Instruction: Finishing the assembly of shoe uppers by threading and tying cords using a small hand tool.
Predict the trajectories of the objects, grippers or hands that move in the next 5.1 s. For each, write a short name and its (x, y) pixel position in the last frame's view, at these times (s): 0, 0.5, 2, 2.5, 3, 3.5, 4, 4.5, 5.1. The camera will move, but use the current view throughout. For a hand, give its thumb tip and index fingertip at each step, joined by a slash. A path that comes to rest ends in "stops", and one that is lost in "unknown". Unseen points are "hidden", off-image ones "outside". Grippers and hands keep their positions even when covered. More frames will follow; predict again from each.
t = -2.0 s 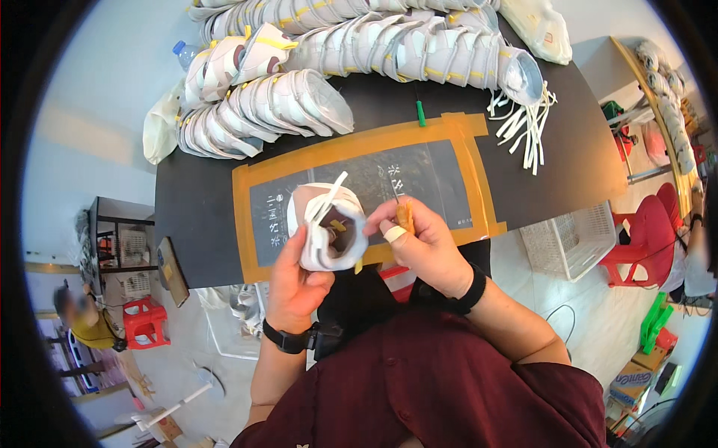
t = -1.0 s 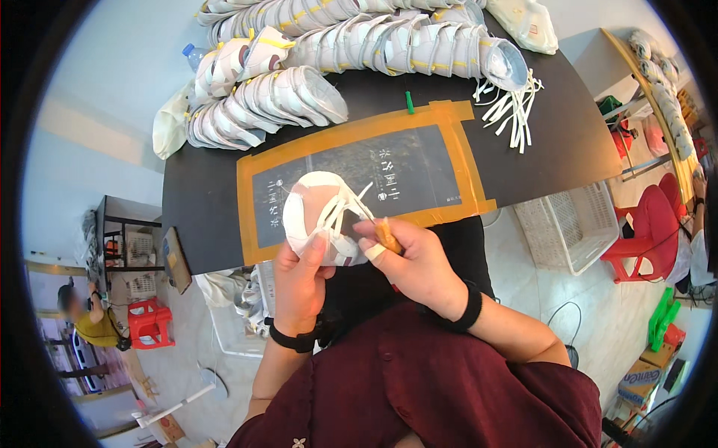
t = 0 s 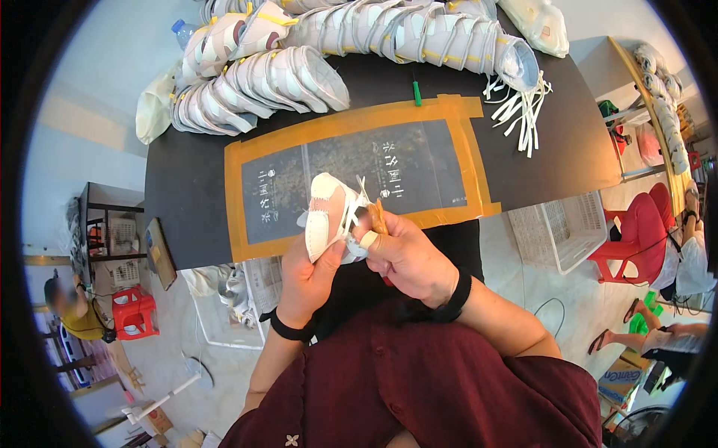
white and pink shoe upper: (333, 216) (324, 211) (314, 205) (313, 195) (316, 201) (325, 224) (328, 227) (326, 224) (335, 233)
awl with orange handle: (377, 216) (386, 214) (390, 194) (378, 189) (398, 212) (350, 219) (362, 203) (391, 185) (375, 190)
white shoelace: (353, 207) (344, 201) (349, 201) (347, 192) (320, 195) (328, 229) (333, 224) (348, 221) (347, 234)
left hand: (338, 246)/(338, 228) (324, 234)/(327, 223) (291, 288)/(307, 204) (355, 247)/(322, 186) (282, 223)/(298, 190) (312, 238)/(316, 204) (318, 233)/(319, 203) (313, 238)/(312, 207) (326, 251)/(322, 211)
right hand: (360, 232)/(360, 231) (369, 233)/(361, 231) (370, 195)/(360, 187) (363, 190)/(354, 186) (376, 218)/(371, 202) (345, 232)/(347, 222) (345, 225)/(344, 218) (374, 203)/(373, 199) (356, 210)/(358, 212)

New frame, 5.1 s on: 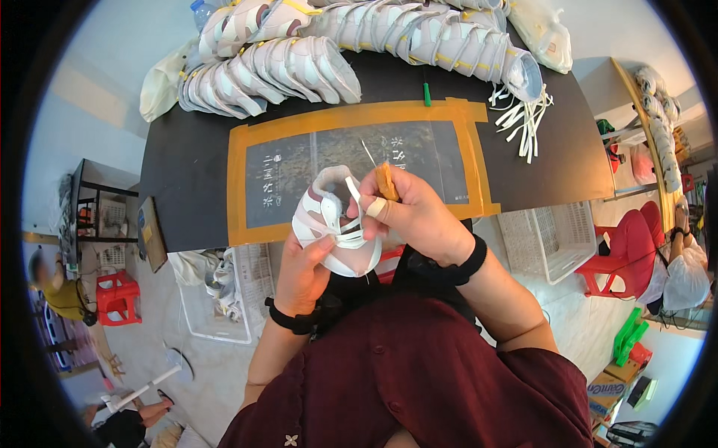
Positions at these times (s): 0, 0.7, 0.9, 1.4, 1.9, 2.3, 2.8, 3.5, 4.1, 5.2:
white and pink shoe upper: (338, 222) (337, 222) (337, 225) (333, 222) (328, 221) (322, 216) (311, 184) (326, 174) (328, 163) (333, 158)
awl with orange handle: (384, 179) (402, 188) (393, 197) (376, 217) (378, 217) (380, 211) (359, 213) (365, 194) (360, 169) (350, 158)
white shoelace: (351, 222) (360, 225) (355, 226) (352, 234) (350, 233) (350, 224) (342, 192) (354, 184) (348, 168) hidden
left hand: (329, 238)/(326, 199) (357, 256)/(342, 208) (340, 242)/(332, 207) (339, 241)/(331, 205) (342, 241)/(335, 211) (338, 231)/(332, 207) (325, 197)/(322, 184) (339, 190)/(337, 173) (334, 167)/(330, 157) (336, 177)/(336, 159)
right hand: (364, 198)/(365, 200) (371, 221)/(371, 217) (369, 216)/(371, 215) (361, 235)/(363, 227) (357, 233)/(360, 228) (357, 226)/(360, 212) (361, 227)/(354, 211) (378, 206)/(370, 193) (368, 172)/(359, 182) (348, 170)/(352, 182)

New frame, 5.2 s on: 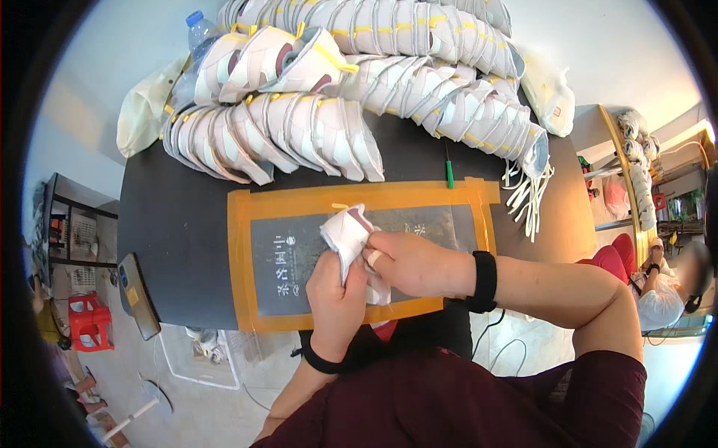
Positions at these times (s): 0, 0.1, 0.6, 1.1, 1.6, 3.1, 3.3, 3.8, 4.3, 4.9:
white and pink shoe upper: (352, 243) (351, 243) (380, 291) (375, 297) (376, 294) (402, 299) (397, 305) (390, 259) (390, 252) (357, 259)
awl with orange handle: (369, 243) (369, 247) (452, 256) (400, 266) (391, 261) (452, 297) (446, 302) (416, 292) (403, 292) (383, 293)
white shoelace: hidden hidden (392, 305) (387, 303) (389, 303) (399, 315) (397, 326) hidden hidden hidden
left hand: (355, 264)/(355, 244) (357, 263)/(355, 245) (368, 302)/(366, 257) (372, 298)/(361, 261) (375, 302)/(368, 267) (375, 322)/(368, 275) (372, 327)/(364, 283) (384, 302)/(391, 288) (364, 263)/(380, 246) (349, 309)/(364, 295)
right hand: (369, 258)/(369, 266) (370, 257)/(371, 267) (425, 278)/(431, 271) (392, 289)/(378, 281) (388, 283)/(379, 271) (438, 309)/(422, 297) (435, 313)/(416, 305) (413, 299)/(405, 282) (408, 306)/(399, 289) (398, 291)/(391, 271)

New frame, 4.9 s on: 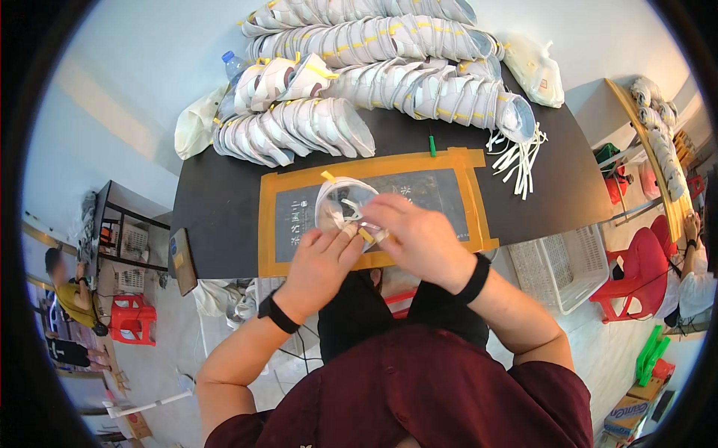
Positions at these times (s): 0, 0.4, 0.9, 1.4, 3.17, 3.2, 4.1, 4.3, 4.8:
white and pink shoe upper: (348, 208) (362, 219) (364, 217) (366, 215) (361, 203) (361, 203) (361, 205) (357, 205) (355, 207)
awl with orange handle: (368, 234) (364, 251) (360, 246) (359, 247) hidden hidden (382, 206) (381, 207) (385, 235)
left hand: (347, 258)/(358, 243) (339, 217)/(354, 206) (350, 202)/(351, 198) (358, 203)/(361, 193) (379, 248)/(383, 224) (378, 247)/(383, 224) (376, 250)/(382, 219) (378, 250)/(384, 220) (367, 248)/(378, 217)
right hand: (381, 234)/(372, 213) (374, 254)/(366, 239) (369, 250)/(367, 230) (367, 252)/(369, 235) (391, 216)/(392, 205) (391, 216)/(392, 204) (390, 209)/(388, 201) (388, 214)/(382, 206) (386, 217)/(387, 208)

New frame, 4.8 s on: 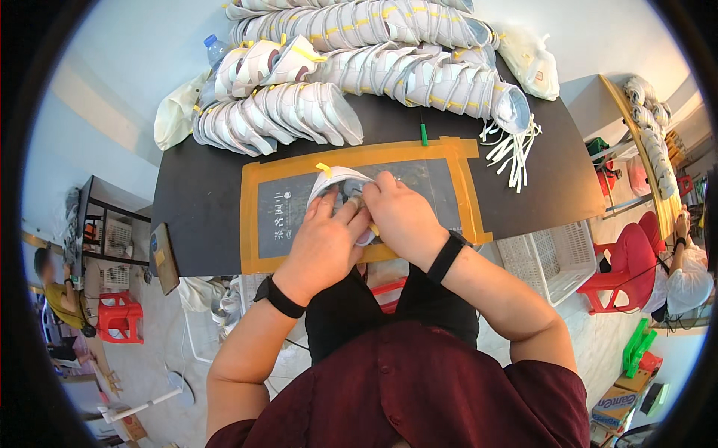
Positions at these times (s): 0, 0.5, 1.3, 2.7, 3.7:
white and pink shoe upper: (342, 198) (343, 195) (343, 192) (344, 211) (352, 215)
awl with orange handle: (374, 228) (374, 230) (366, 196) (374, 232) (354, 246)
left hand: (355, 242)/(366, 210) (362, 247)/(369, 213) (367, 249)/(370, 219) (324, 229)/(343, 205) (351, 210)/(354, 203)
right hand: (375, 209)/(376, 200) (380, 215)/(381, 203) (373, 204)/(372, 193) (391, 245)/(381, 227) (371, 252)/(363, 242)

